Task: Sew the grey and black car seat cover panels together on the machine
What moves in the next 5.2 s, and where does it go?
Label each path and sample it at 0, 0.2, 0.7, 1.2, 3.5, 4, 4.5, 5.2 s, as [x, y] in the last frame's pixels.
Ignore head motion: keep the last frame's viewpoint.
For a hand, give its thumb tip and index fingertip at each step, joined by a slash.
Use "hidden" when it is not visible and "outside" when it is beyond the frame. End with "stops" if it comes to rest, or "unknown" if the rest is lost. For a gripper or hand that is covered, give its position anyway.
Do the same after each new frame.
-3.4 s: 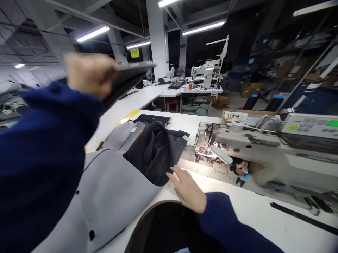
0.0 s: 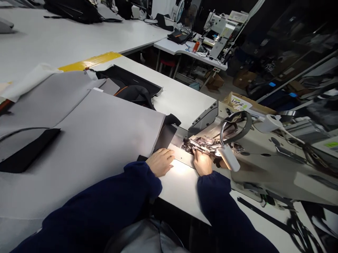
metal bobbin: hidden hidden hidden hidden [204, 209] [176, 178] outside outside
left hand: [173, 166]/[174, 159] [173, 166]/[174, 160] [173, 167]/[172, 160] [172, 167]/[171, 161] [196, 206]/[206, 207] [171, 179]/[177, 178] outside outside
right hand: [196, 153]/[195, 151] [194, 154]/[196, 151] [192, 153]/[195, 147] [191, 150]/[190, 145] [262, 233]/[240, 217] unknown

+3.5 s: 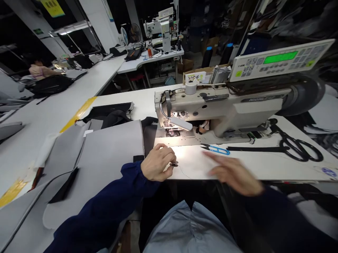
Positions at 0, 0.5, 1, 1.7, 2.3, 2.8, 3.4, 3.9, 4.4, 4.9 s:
metal bobbin: [173, 164] [158, 158] [185, 193] [197, 188] [181, 180] [185, 191] [230, 183] [259, 178] [259, 158] [259, 140]
left hand: [169, 166]/[174, 163] [155, 161]/[158, 157] [178, 189]/[182, 187] [201, 193]/[196, 188] [180, 181]/[179, 180] [178, 190]/[182, 190] [203, 168]/[209, 166] [262, 184]/[258, 176] [267, 163]/[271, 152] [286, 169]/[286, 154]

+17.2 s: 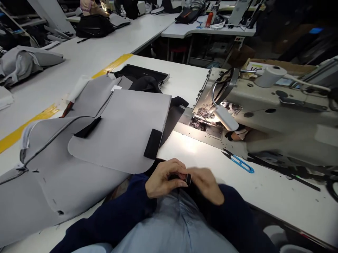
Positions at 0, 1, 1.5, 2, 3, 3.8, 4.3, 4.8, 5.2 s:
metal bobbin full of black thread: [187, 179] [174, 173] [171, 174] [169, 175] [178, 178] [176, 169] [182, 184] [200, 170] [206, 148]
left hand: [187, 182]/[188, 173] [176, 188]/[177, 175] [162, 190]/[175, 171] [171, 186]/[172, 173] [178, 183]/[179, 175] [176, 180]/[175, 167] [177, 189]/[183, 177] [198, 173]/[201, 165] [199, 147]/[200, 139]

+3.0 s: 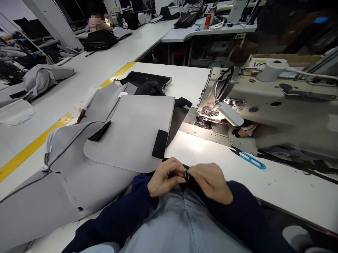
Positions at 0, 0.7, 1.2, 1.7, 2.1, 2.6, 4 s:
metal bobbin full of black thread: [186, 176] [183, 167] [189, 181] [206, 167] [211, 146] hidden hidden
left hand: [186, 180]/[186, 173] [184, 176]/[182, 165] [185, 185]/[191, 175] [204, 169]/[207, 163] [204, 145]/[204, 137] [194, 133]/[197, 124] [200, 129]/[205, 124]
right hand: [192, 177]/[187, 181] [189, 184]/[182, 180] unknown

